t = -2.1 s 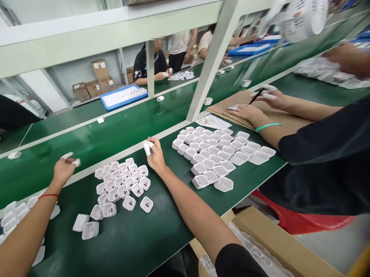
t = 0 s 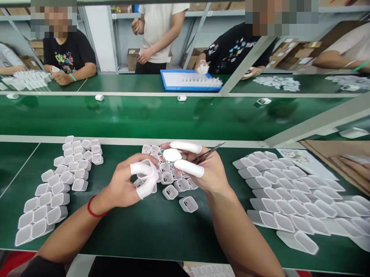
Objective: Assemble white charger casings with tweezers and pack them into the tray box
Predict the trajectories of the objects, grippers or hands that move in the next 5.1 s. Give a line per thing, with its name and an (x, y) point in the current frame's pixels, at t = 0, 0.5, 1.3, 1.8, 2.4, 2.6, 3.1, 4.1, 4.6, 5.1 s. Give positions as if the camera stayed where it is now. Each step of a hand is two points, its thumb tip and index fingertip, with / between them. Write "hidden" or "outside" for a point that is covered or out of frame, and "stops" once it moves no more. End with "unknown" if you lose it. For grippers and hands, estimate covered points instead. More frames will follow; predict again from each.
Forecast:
black tweezers: (208, 153) (205, 161) (201, 161) (206, 160) (187, 173) (181, 178) (173, 182) (168, 171) (170, 171) (173, 166)
white charger casing: (147, 174) (150, 159) (140, 165) (150, 161) (148, 163) (146, 165) (145, 166) (152, 167) (155, 167) (159, 167)
white-topped charger circuit board: (171, 155) (162, 142) (160, 134) (161, 132) (147, 147) (142, 146) (143, 150) (149, 154) (153, 152) (155, 150)
left hand: (155, 182)/(154, 177) (154, 169)/(152, 145) (157, 169)/(145, 157) (155, 173)/(158, 151) (160, 168)/(154, 151) (155, 164)/(155, 152) (154, 163)/(155, 152) (156, 166)/(158, 155) (161, 168)/(162, 150) (161, 171)/(165, 153)
right hand: (172, 162)/(171, 146) (171, 163)/(175, 145) (169, 159)/(173, 141) (171, 156)/(179, 140) (160, 170)/(161, 152) (157, 173)/(157, 152) (155, 173)/(154, 155) (150, 171)/(148, 148) (150, 166)/(149, 147) (151, 168)/(150, 152)

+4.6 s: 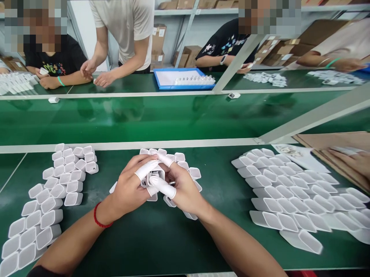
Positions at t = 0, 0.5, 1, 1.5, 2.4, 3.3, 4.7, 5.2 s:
black tweezers: (172, 183) (175, 177) (178, 180) (180, 176) (176, 165) (199, 166) (198, 192) (205, 195)
white charger casing: (155, 178) (159, 178) (161, 178) (162, 179) (146, 161) (141, 158) (148, 167) (147, 167)
white-topped charger circuit board: (154, 176) (158, 176) hidden hidden (146, 159) (141, 158) (148, 167) (147, 167)
left hand: (161, 180)/(162, 160) (162, 184)/(165, 165) (161, 183)/(168, 164) (160, 183)/(167, 164) (152, 169)/(144, 150) (147, 166)/(140, 146) (150, 168)/(157, 157) (150, 168)/(154, 156)
right hand: (149, 178)/(147, 155) (151, 182)/(148, 161) (155, 176)/(148, 158) (154, 179)/(149, 162) (158, 164)/(149, 170) (201, 150)/(173, 157) (174, 184)/(168, 180) (179, 182)/(173, 179)

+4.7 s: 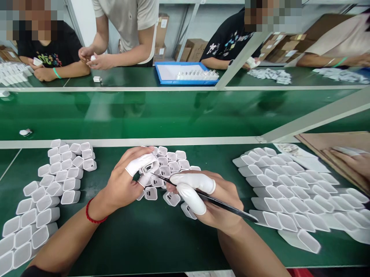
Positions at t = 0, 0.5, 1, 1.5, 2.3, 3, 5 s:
black tweezers: (205, 197) (212, 200) (207, 199) (195, 198) (196, 197) (172, 202) (196, 137)
white charger casing: (149, 167) (148, 166) (148, 166) (148, 168) (148, 163) (149, 165) (168, 128)
white-topped charger circuit board: (149, 167) (147, 166) (148, 166) (148, 168) (148, 163) (149, 165) (167, 128)
left hand: (151, 168)/(160, 156) (151, 167)/(156, 155) (151, 167)/(156, 156) (152, 169)/(158, 157) (147, 160)/(150, 152) (146, 164)/(152, 154) (117, 178)/(124, 178)
right hand: (177, 186)/(172, 182) (182, 184)/(177, 181) (180, 183)/(176, 184) (177, 186)/(168, 179) (177, 181)/(174, 179) (164, 187)/(155, 180) (193, 123)/(188, 127)

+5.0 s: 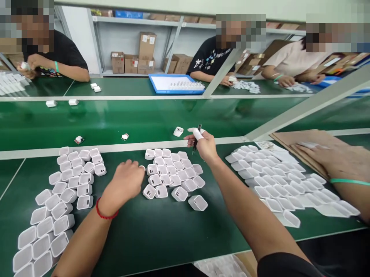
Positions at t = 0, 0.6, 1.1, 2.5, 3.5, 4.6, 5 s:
black tweezers: (197, 139) (178, 147) hidden (200, 172) (187, 179) (181, 175) (181, 169)
white charger casing: (142, 168) (132, 189) (137, 153) (160, 165) (159, 167) (166, 166) (166, 165)
white-topped charger circuit board: (125, 137) (125, 137) (137, 134) (186, 158) (173, 160) stops
left hand: (132, 180)/(138, 180) (127, 184)/(131, 184) (130, 162)/(138, 158) (166, 168)/(166, 152) (159, 166)/(167, 151) (162, 167)/(169, 153) (163, 166)/(171, 154)
right hand: (194, 127)/(188, 130) (171, 148)/(172, 153) (148, 140)/(144, 139) (175, 170)/(177, 153) (169, 173)/(170, 156) (166, 176)/(167, 155) (165, 174)/(157, 147)

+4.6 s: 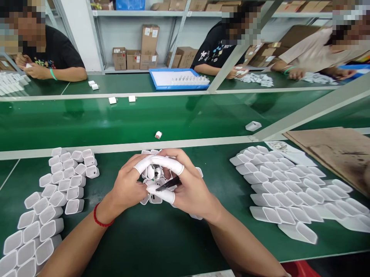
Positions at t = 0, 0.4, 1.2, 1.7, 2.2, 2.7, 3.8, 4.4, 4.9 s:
black tweezers: (168, 184) (169, 177) (167, 167) (169, 167) (178, 144) (187, 151) (194, 162) (200, 185) (179, 214)
white charger casing: (153, 172) (154, 171) (153, 171) (153, 171) (140, 159) (146, 162) (151, 168) (148, 167) (143, 165)
white-topped charger circuit board: (154, 172) (155, 171) (153, 169) (152, 169) (139, 159) hidden hidden hidden hidden
left hand: (151, 172)/(157, 158) (152, 172)/(159, 159) (156, 174)/(161, 158) (161, 176)/(161, 159) (137, 154)/(144, 144) (143, 162)/(147, 146) (146, 167)/(152, 151) (143, 167)/(147, 150) (144, 166)/(146, 151)
right hand: (154, 183)/(152, 162) (150, 183)/(145, 150) (148, 178)/(146, 152) (150, 174)/(148, 151) (178, 154)/(165, 157) (189, 150)/(184, 123) (180, 167)/(182, 160) (185, 184)/(182, 170) (165, 195)/(154, 175)

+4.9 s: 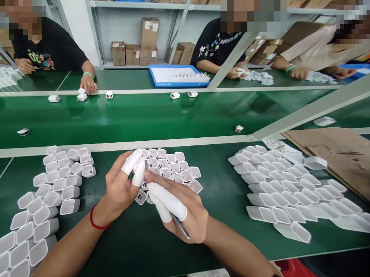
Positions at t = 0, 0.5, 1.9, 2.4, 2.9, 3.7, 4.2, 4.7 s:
black tweezers: (175, 219) (240, 193) (171, 128) (171, 123) (202, 154) (223, 157) (262, 183) hidden
white charger casing: (140, 164) (134, 158) (169, 130) (171, 126) (179, 118) (179, 118) (179, 118) hidden
left hand: (140, 166)/(142, 151) (133, 157)/(137, 144) (159, 195)/(156, 196) (157, 212)/(158, 208) (141, 185)/(145, 190) (211, 261)/(208, 266) (217, 268)/(224, 273) outside/(301, 271)
right hand: (161, 197)/(149, 177) (197, 176)/(193, 157) (161, 131)/(164, 131) (169, 131)/(168, 125) (196, 153)/(195, 151) (216, 166)/(219, 157) (246, 243)/(237, 231) (234, 275)/(238, 268)

